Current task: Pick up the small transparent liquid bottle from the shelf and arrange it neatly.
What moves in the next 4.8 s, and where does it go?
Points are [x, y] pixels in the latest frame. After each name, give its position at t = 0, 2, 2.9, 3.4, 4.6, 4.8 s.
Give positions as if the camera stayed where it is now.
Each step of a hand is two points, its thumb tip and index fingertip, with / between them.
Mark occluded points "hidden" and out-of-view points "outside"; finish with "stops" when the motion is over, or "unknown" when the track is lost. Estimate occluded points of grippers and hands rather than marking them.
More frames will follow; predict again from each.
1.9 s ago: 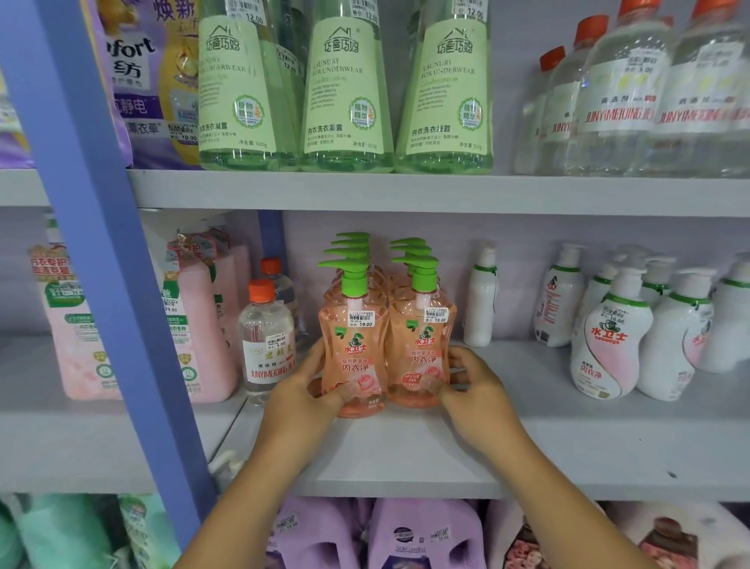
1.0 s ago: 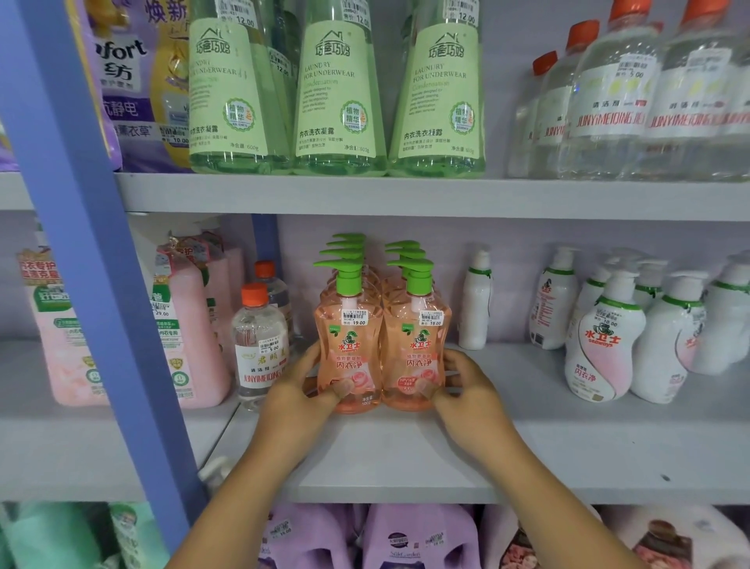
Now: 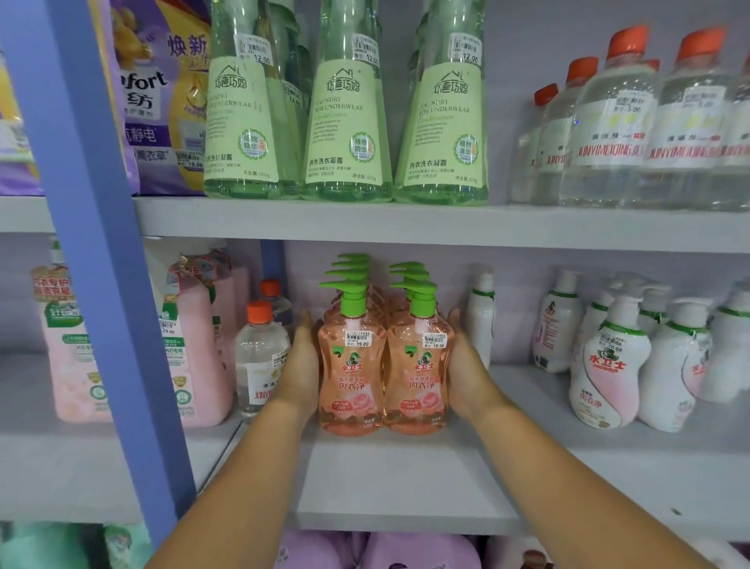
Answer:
small clear bottle with orange cap: [261, 361] [248, 417] [463, 408] [512, 398] stops
small clear bottle with orange cap: [279, 317] [245, 333] [566, 396] [572, 396] stops
left hand: [307, 306]/[355, 315] [292, 417]/[217, 368] [490, 413]/[456, 361] [491, 390]/[460, 358] [355, 382]/[329, 356] [479, 409]/[453, 372]
right hand: [451, 308]/[405, 315] [242, 292]/[253, 292] [553, 327]/[553, 329] [556, 339]/[545, 309] [410, 409]/[420, 369] [588, 385]/[603, 365]

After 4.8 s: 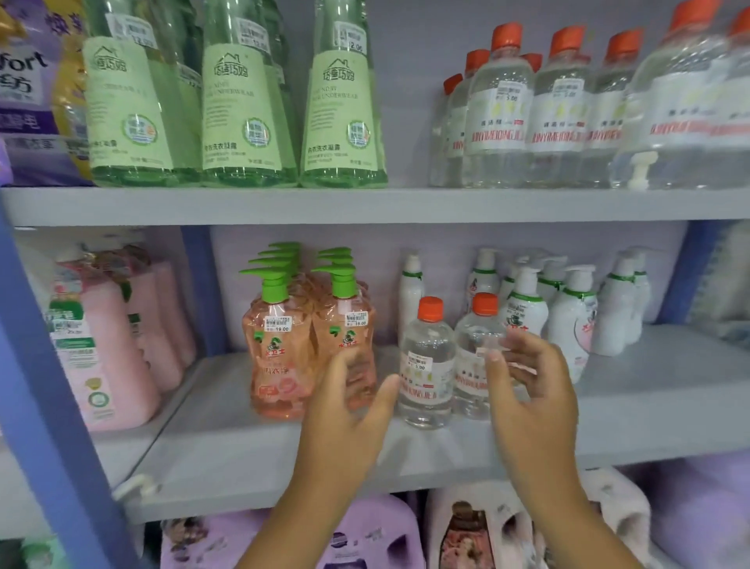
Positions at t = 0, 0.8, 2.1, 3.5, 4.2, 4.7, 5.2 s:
small clear bottle with orange cap: [427, 366] [545, 391] [559, 101] [557, 107] [531, 109] [549, 92] [580, 99]
small clear bottle with orange cap: [478, 357] [661, 386] [610, 101] [624, 110] [627, 100] stops
white and pink pump bottle: [524, 319] [524, 319] [524, 319] [524, 319] [524, 319] [524, 319] [534, 332]
left hand: [397, 382]/[376, 351] [608, 453]/[507, 361] [597, 107]/[522, 97] [584, 135]/[520, 100] [552, 140]/[499, 111] [580, 123]/[508, 101] [553, 352]/[526, 331]
right hand: [490, 351]/[502, 332] [689, 444]/[667, 333] [615, 93]/[622, 41] outside outside outside [594, 339]/[603, 310]

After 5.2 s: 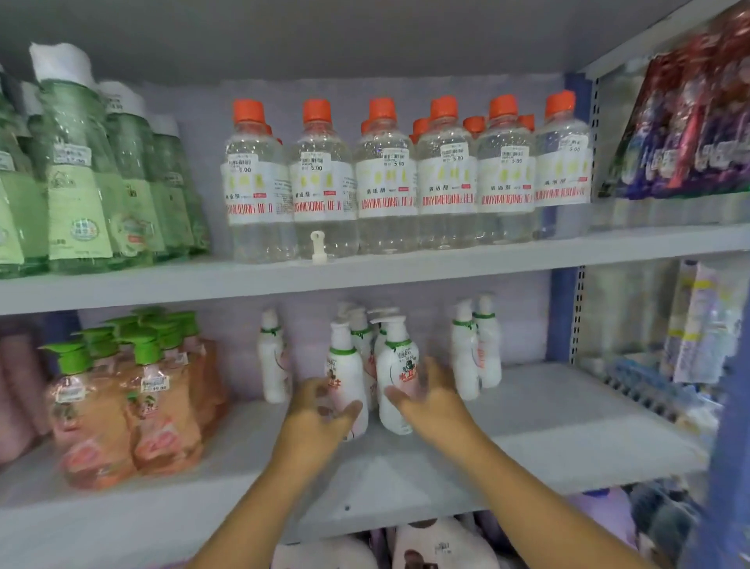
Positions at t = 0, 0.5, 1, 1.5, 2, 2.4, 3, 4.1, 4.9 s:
white and pink pump bottle: [346, 384] [382, 405] [532, 370] [567, 350] [579, 344] [579, 344] [589, 334] stops
white and pink pump bottle: [398, 378] [461, 377] [624, 366] [620, 364] [617, 357] [617, 358] [634, 349] stops
white and pink pump bottle: [465, 354] [465, 354] [465, 354] [465, 354] [465, 354] [465, 354] [465, 354] [538, 358] [535, 352]
white and pink pump bottle: [487, 344] [487, 344] [487, 344] [487, 344] [487, 344] [487, 344] [487, 344] [592, 380] [569, 368]
left hand: [357, 403]/[334, 384] [401, 440]/[390, 407] [566, 397]/[535, 380] [573, 370]/[563, 353] [585, 369]/[583, 353] [586, 370]/[583, 352] [502, 340]/[474, 325] [545, 380]/[532, 353] [544, 376]/[532, 360]
right hand: [388, 389]/[410, 358] [440, 399]/[455, 377] [598, 382]/[618, 362] [608, 391]/[623, 365] [595, 383]/[626, 366] [596, 386]/[629, 366] [515, 351]/[523, 329] [590, 407]/[603, 371] [561, 394]/[586, 372]

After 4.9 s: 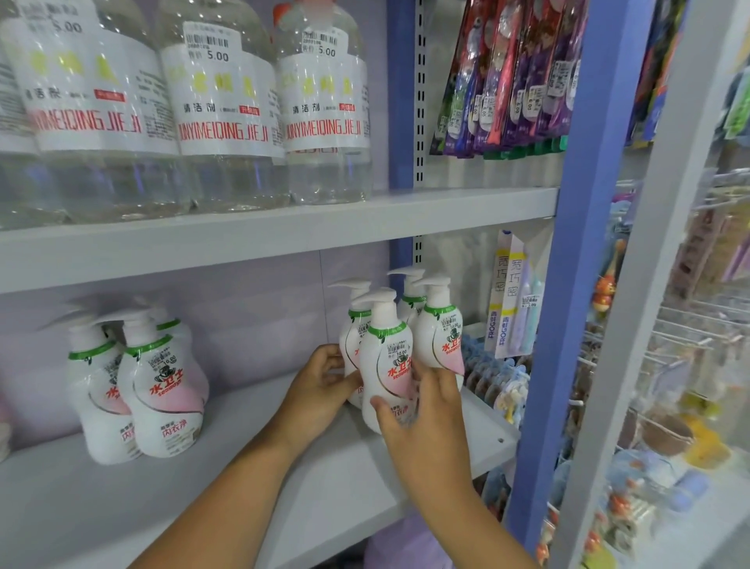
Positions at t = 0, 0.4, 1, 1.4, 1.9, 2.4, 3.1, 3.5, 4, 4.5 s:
white and pink pump bottle: [101, 391] [101, 391] [101, 391] [101, 391] [101, 391] [102, 394] [279, 377] [302, 364] [301, 360] [305, 355]
white and pink pump bottle: [159, 387] [159, 387] [159, 387] [159, 387] [159, 387] [157, 381] [328, 394] [336, 384] [333, 381] [332, 377]
left hand: [365, 373]/[355, 354] [360, 370]/[358, 348] [345, 344]/[336, 342] [390, 401]/[366, 373] [259, 392]/[236, 375] [112, 411]/[96, 394] [279, 403]/[286, 377] [306, 386]/[306, 370] [306, 391]/[307, 372] [277, 377]/[275, 372]
right hand: [375, 399]/[405, 365] [373, 395]/[406, 368] [436, 367]/[456, 346] [431, 372]/[447, 342] [377, 389]/[383, 358] [104, 417]/[159, 391] [294, 429]/[338, 391] [310, 424]/[358, 391] [307, 418]/[352, 384] [405, 379]/[416, 355]

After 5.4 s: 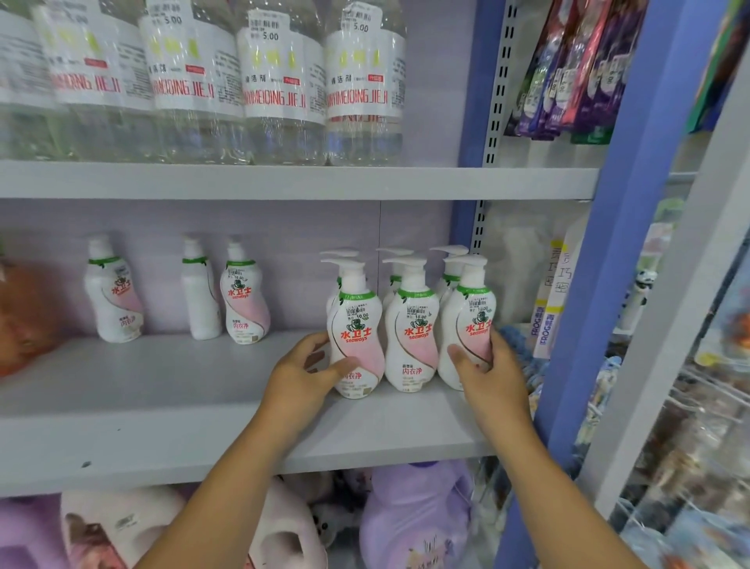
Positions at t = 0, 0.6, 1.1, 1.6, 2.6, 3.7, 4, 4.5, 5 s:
white and pink pump bottle: [200, 290] [200, 290] [200, 290] [199, 292] [271, 318] [284, 310] stops
white and pink pump bottle: [244, 293] [244, 293] [244, 293] [240, 297] [296, 337] stops
left hand: [352, 358]/[338, 334] [354, 357]/[339, 336] [211, 305]/[193, 295] [212, 300]/[198, 287] [270, 336]/[273, 314] [282, 337]/[294, 313] [280, 341]/[269, 328] [298, 368]/[278, 338] [301, 364]/[265, 337]
right hand: [450, 347]/[466, 326] [450, 349]/[472, 328] [240, 329]/[269, 305] [221, 309]/[243, 303] [261, 377]/[319, 345] [267, 367]/[318, 338] [436, 333]/[474, 318] [443, 355]/[464, 334] [437, 354]/[478, 329]

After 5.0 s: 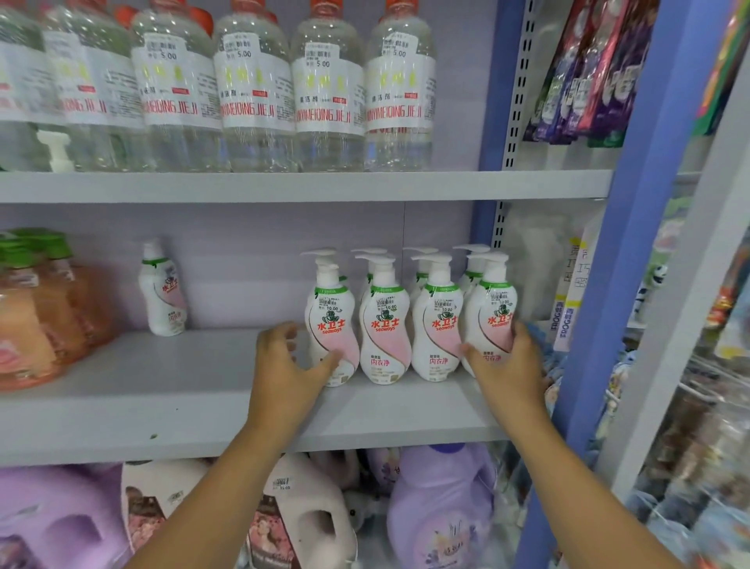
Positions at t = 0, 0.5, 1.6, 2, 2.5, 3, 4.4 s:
white and pink pump bottle: [332, 325] [329, 323] [345, 330] [345, 330] [357, 327] [341, 323] [333, 322]
white and pink pump bottle: [162, 290] [162, 290] [162, 290] [150, 294] [213, 300] [278, 329] [275, 328]
left hand: [336, 352]/[303, 327] [391, 355]/[371, 368] [302, 343]/[274, 325] [164, 315]/[141, 315] [210, 320]/[208, 308] [267, 354]/[274, 324] [321, 360]/[277, 335]
right hand: [462, 344]/[500, 322] [431, 350]/[515, 311] [449, 344]/[491, 311] [281, 354]/[317, 318] [304, 334]/[359, 303] [299, 332]/[354, 302] [454, 347]/[488, 321]

